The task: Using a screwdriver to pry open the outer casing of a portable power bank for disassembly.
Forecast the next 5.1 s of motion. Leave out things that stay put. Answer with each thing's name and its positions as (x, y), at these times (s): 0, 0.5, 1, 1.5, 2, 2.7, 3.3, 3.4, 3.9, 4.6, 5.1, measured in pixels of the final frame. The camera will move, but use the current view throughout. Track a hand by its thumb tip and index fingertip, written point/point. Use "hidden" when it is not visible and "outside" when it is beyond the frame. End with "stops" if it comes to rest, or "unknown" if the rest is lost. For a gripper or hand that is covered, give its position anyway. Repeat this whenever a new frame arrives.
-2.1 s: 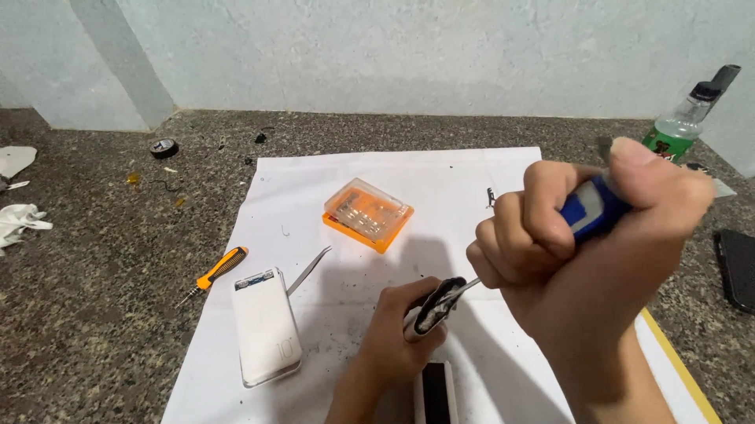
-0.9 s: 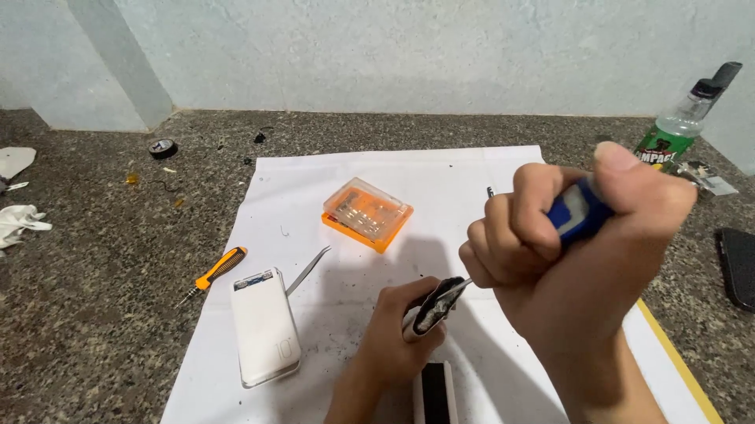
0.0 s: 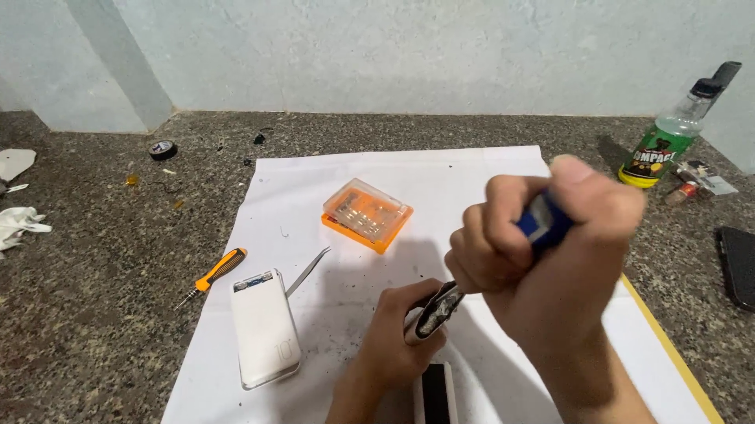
blue-handled screwdriver: (533, 228) (551, 218) (555, 206) (505, 182) (510, 196) (501, 203) stops
left hand: (434, 331)/(440, 326) (434, 332)/(434, 321) (434, 334)/(430, 326) (436, 324)/(446, 317) (443, 329)/(452, 314) (441, 320)/(458, 312) (444, 320)/(460, 310) (444, 320)/(456, 314) (443, 321)/(459, 308) stops
right hand: (555, 169)/(529, 253) (576, 154)/(578, 231) (580, 143)/(554, 226) (516, 117)/(507, 198) (519, 135)/(510, 217) (508, 149)/(506, 227) (513, 149)/(508, 229) (512, 149)/(508, 228) (508, 155)/(514, 231) (510, 156)/(507, 234) (510, 152)/(515, 227)

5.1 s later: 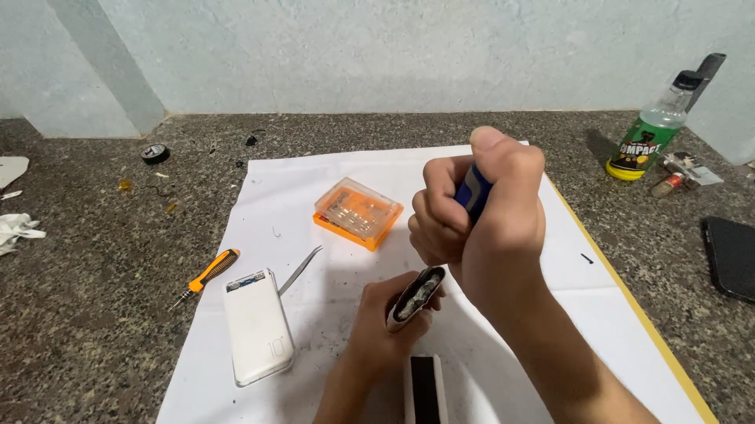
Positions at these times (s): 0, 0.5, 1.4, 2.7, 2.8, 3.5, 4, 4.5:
blue-handled screwdriver: (470, 198) (471, 200) (474, 199) (473, 202) (474, 200) (468, 199) (544, 135) (500, 166)
right hand: (473, 145)/(482, 217) (476, 143)/(482, 220) (480, 140)/(479, 224) (479, 147)/(480, 226) (480, 145)/(478, 226) (473, 141)/(475, 221) (587, 51)/(549, 154) (520, 98)/(499, 187)

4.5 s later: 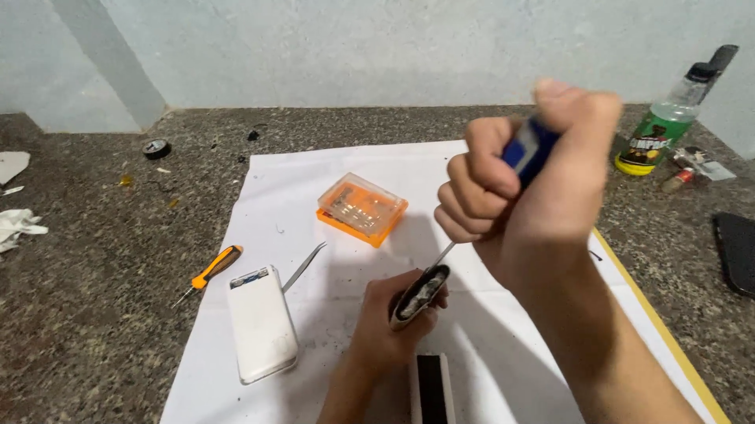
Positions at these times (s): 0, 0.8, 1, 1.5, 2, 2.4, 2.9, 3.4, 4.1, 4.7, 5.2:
blue-handled screwdriver: (519, 160) (502, 176) (532, 155) (492, 182) (529, 155) (490, 175) (487, 179) (529, 150) (479, 175) (533, 148) (503, 190)
right hand: (543, 87)/(517, 182) (518, 110)/(499, 196) (588, 75)/(529, 184) (504, 114)/(492, 203) (557, 77)/(525, 179) (510, 101)/(490, 196) (504, 105)/(489, 202) (565, 69)/(527, 177) (497, 102)/(488, 195) (566, 68)/(532, 175) (517, 121)/(502, 213)

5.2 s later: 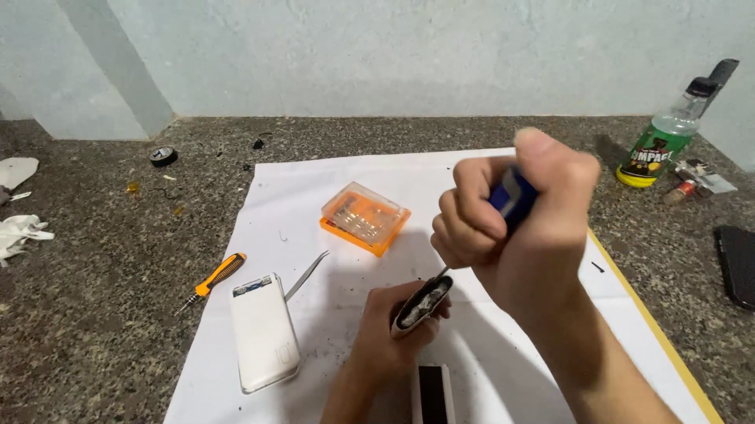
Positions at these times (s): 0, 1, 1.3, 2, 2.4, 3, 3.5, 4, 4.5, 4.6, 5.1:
blue-handled screwdriver: (505, 205) (543, 179) (548, 181) (549, 190) (562, 181) (533, 191) (527, 190) (540, 178) (507, 204) (537, 181) (506, 203)
right hand: (518, 139)/(504, 227) (578, 110)/(539, 205) (591, 113)/(544, 207) (593, 126)/(545, 214) (586, 127)/(537, 214) (572, 128)/(531, 216) (568, 121)/(520, 212) (576, 113)/(534, 202) (525, 142)/(500, 227) (571, 116)/(527, 205) (528, 143)/(503, 226)

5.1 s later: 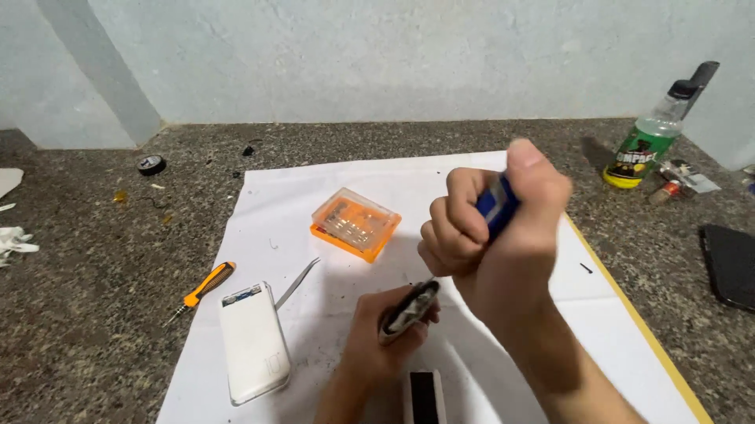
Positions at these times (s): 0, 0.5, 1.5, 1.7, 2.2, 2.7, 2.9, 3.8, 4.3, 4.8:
blue-handled screwdriver: (491, 211) (547, 186) (527, 200) (526, 194) (495, 213) (548, 195) (537, 195) (501, 207) (492, 212) (458, 187)
left hand: (422, 324)/(434, 322) (420, 328)/(433, 319) (426, 327)/(436, 322) (425, 328)/(437, 319) (419, 330)/(432, 327) (426, 322)/(432, 323) (425, 331)/(435, 325) (429, 325)/(441, 321) (424, 327)/(437, 320) (426, 308)/(432, 312)
right hand: (510, 152)/(488, 234) (585, 122)/(537, 208) (567, 135)/(519, 223) (559, 126)/(520, 217) (517, 151)/(491, 235) (592, 128)/(536, 223) (566, 138)/(525, 223) (521, 144)/(495, 232) (503, 154)/(486, 237) (450, 142)/(465, 198)

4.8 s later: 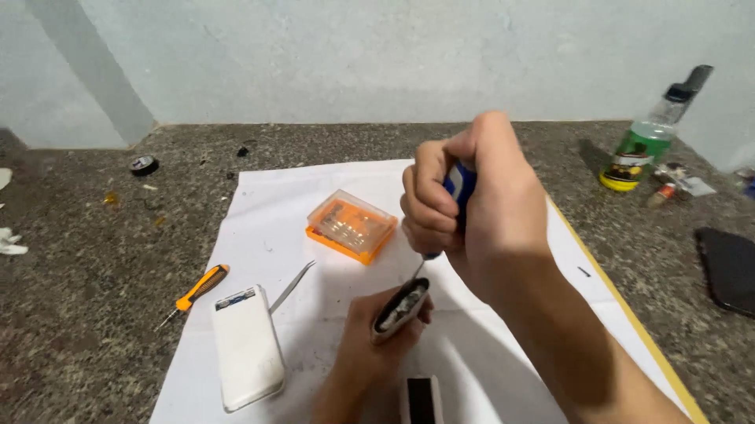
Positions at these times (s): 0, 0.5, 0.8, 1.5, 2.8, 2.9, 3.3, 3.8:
blue-handled screwdriver: (455, 193) (438, 180) (427, 169) (460, 212) (465, 250) (468, 244) (459, 249) (458, 253)
silver power bank with open end: (400, 313) (395, 309) (391, 307) (394, 305) (372, 274) (376, 272) (364, 272) (375, 258)
left hand: (422, 314)/(428, 318) (421, 305)/(431, 299) (423, 303)/(427, 294) (425, 300)/(426, 305) (333, 245)/(393, 235) (341, 253)/(398, 235) (338, 281)/(388, 237) (396, 285)/(391, 236)
right hand: (447, 146)/(463, 205) (441, 130)/(448, 192) (427, 119)/(440, 177) (465, 155)/(458, 236) (476, 220)/(462, 237) (480, 213)/(468, 237) (466, 222)/(464, 242) (468, 228)/(465, 245)

